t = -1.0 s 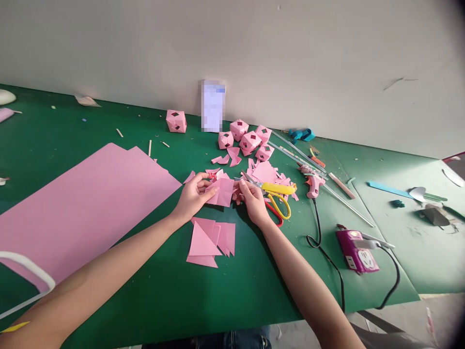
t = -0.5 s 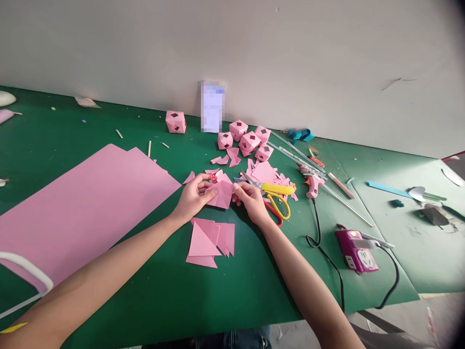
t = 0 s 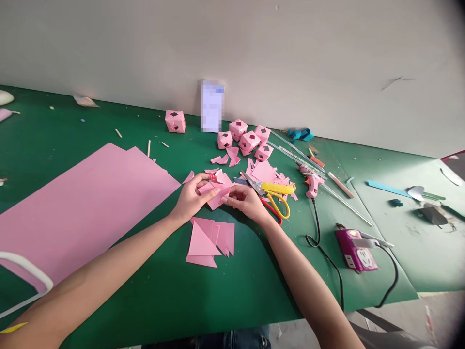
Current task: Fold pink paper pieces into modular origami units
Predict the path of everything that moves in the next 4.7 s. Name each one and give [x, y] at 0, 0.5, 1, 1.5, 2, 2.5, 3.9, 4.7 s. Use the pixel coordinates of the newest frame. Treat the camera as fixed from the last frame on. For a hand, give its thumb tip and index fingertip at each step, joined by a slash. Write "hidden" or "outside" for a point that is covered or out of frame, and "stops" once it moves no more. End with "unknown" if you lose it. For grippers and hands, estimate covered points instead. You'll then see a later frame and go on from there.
right hand: [220, 199]/[224, 199] [216, 201]/[229, 201] [222, 192]/[224, 198] [223, 190]/[227, 197] [223, 191]/[227, 197] [225, 189]/[226, 193] [218, 196]/[224, 202] [220, 194]/[226, 200]

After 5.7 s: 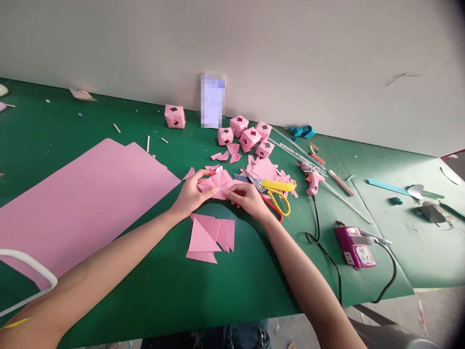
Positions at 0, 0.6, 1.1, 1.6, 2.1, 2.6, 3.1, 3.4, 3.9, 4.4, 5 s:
left hand: [221, 187]/[215, 175] [221, 187]/[215, 176] [220, 186]/[214, 176] [219, 185]/[212, 175] [222, 191]/[217, 179] [223, 191]/[217, 178] [221, 187]/[215, 173] [221, 185]/[214, 171] [220, 183]/[213, 171] [221, 188]/[215, 174] [214, 178]/[206, 170]
right hand: [221, 193]/[225, 199] [220, 191]/[226, 198] [222, 190]/[227, 198] [222, 191]/[226, 199] [223, 190]/[229, 198] [227, 183]/[230, 196] [225, 186]/[227, 196] [224, 187]/[223, 198] [216, 193]/[217, 201] [228, 182]/[229, 187] [234, 179]/[229, 179]

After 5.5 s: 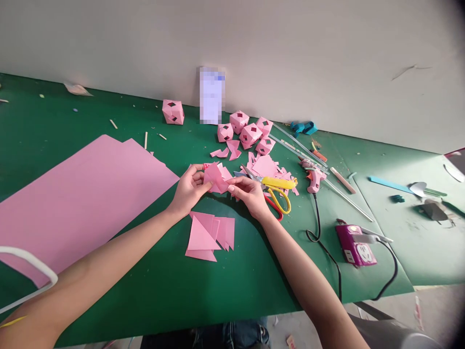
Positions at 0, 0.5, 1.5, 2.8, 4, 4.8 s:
left hand: [216, 182]/[209, 170] [216, 181]/[207, 170] [219, 184]/[212, 172] [222, 188]/[215, 174] [222, 192]/[217, 177] [220, 185]/[213, 171]
right hand: [227, 186]/[226, 185] [232, 180]/[225, 187] [224, 186]/[224, 191] [221, 189]/[227, 193] [228, 182]/[233, 194] [219, 190]/[223, 200]

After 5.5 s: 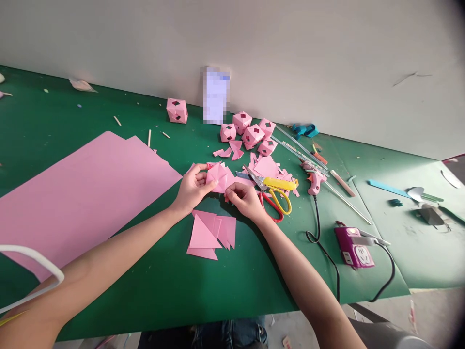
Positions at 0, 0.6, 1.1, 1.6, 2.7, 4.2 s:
right hand: [223, 190]/[225, 198] [221, 192]/[224, 199] [226, 184]/[228, 187] [229, 186]/[223, 182] [223, 187]/[228, 192] [230, 181]/[230, 189]

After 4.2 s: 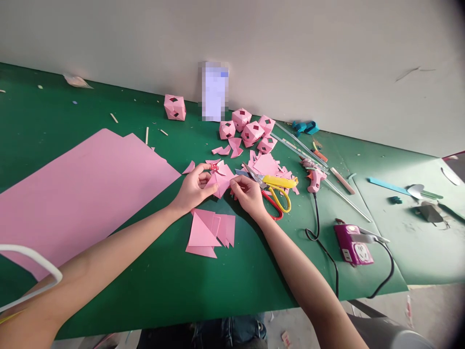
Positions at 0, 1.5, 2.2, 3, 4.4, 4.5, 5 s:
left hand: [220, 187]/[216, 170] [220, 183]/[216, 168] [218, 178]/[213, 165] [221, 181]/[216, 167] [218, 173]/[210, 167] stops
right hand: [229, 179]/[229, 187] [220, 185]/[227, 195] [220, 186]/[221, 195] [225, 182]/[226, 189] [219, 176]/[223, 184] [219, 174]/[223, 182] unknown

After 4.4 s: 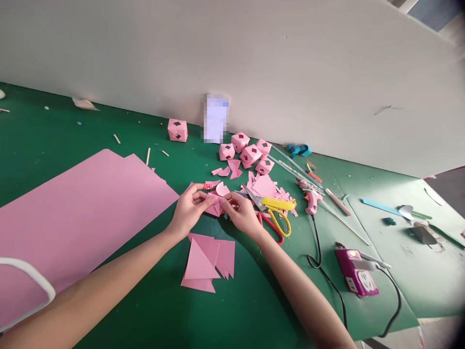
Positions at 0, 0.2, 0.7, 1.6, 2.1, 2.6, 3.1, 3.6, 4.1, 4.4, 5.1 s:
small folded pink paper piece: [214, 204] [216, 205] [217, 204] [217, 205] [218, 206] [220, 208] [221, 205] [221, 204] [219, 196] stops
left hand: [218, 196]/[209, 188] [217, 194]/[208, 186] [217, 195]/[208, 187] [220, 193]/[213, 186] [224, 202]/[219, 186] [222, 195]/[216, 187] [224, 198]/[215, 185] [226, 201]/[218, 189] [222, 196]/[213, 186] [220, 194]/[213, 187] [219, 198]/[209, 180]

